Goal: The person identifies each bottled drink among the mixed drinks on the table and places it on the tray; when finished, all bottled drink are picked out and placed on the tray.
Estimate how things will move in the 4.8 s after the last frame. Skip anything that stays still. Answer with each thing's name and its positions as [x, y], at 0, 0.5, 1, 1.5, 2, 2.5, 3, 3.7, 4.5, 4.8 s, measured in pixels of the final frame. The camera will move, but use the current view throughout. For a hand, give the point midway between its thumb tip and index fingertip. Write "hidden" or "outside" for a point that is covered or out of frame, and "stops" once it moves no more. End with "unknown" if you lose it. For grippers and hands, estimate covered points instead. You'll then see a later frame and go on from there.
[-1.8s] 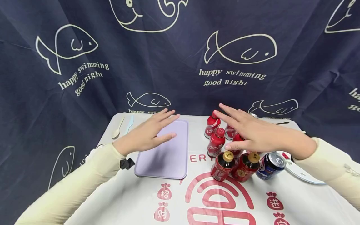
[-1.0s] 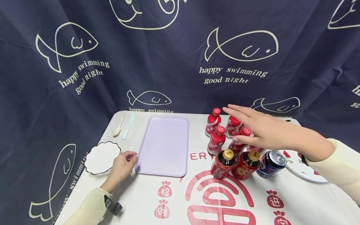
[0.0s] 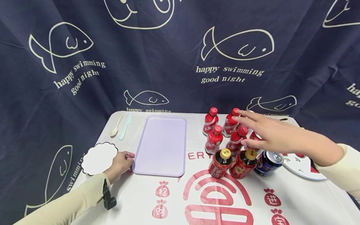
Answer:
dark bottle with gold cap and red label: [243, 164] [243, 164] [243, 164] [243, 164] [242, 164] [242, 164] [242, 168] [223, 188] [160, 150] [152, 131]
right hand: [241, 131] [245, 132] [261, 143] [254, 162] [254, 161] [249, 160] [251, 163] [232, 183] [164, 143] [156, 123]

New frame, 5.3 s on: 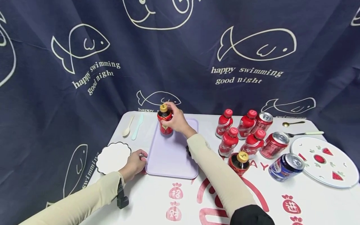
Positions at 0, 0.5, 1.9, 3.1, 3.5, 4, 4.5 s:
right hand: [166, 112] [165, 113] [177, 126] [249, 157] [244, 161] stops

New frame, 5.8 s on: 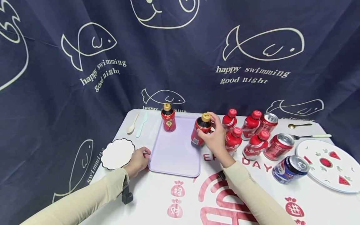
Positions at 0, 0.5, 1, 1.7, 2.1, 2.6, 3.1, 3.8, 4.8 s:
dark bottle with gold cap and red label: [201, 130] [196, 125] [192, 119] stops
right hand: [207, 122] [201, 116] [196, 111] [193, 111] [193, 111] [194, 110] [197, 111] [214, 109] [240, 137]

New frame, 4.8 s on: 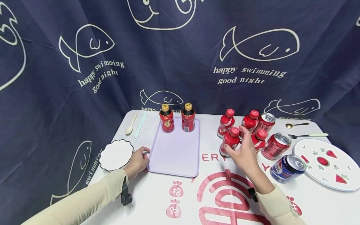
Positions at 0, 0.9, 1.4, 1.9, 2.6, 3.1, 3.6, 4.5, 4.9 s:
red bottle with red cap: [229, 142] [230, 142] [219, 137] [186, 122] [166, 127] [164, 130] [163, 131] stops
right hand: [237, 136] [236, 136] [225, 131] [190, 116] [168, 121] [165, 124] [165, 125] [181, 127] [191, 125]

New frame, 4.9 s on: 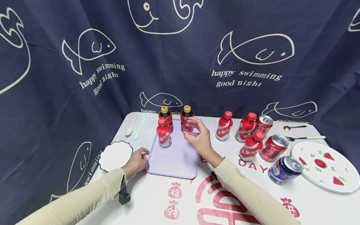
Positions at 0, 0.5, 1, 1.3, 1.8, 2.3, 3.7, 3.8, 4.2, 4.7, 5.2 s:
red bottle with red cap: [251, 146] [251, 146] [251, 146] [251, 146] [251, 146] [250, 145] [250, 145] [251, 145] [245, 140] [221, 130] [191, 130]
right hand: [189, 126] [192, 125] [207, 125] [217, 125] [237, 126] [259, 132] [258, 139] [257, 139] [253, 133] [227, 125] [195, 124]

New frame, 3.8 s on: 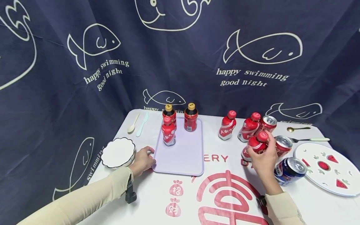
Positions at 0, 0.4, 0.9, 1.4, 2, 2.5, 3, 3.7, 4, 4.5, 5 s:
red bottle with red cap: [255, 146] [249, 140] [225, 129] [195, 129] [189, 130] stops
right hand: [261, 139] [257, 133] [232, 124] [199, 123] [193, 124] [193, 125] [205, 126] [237, 116] [234, 118] stops

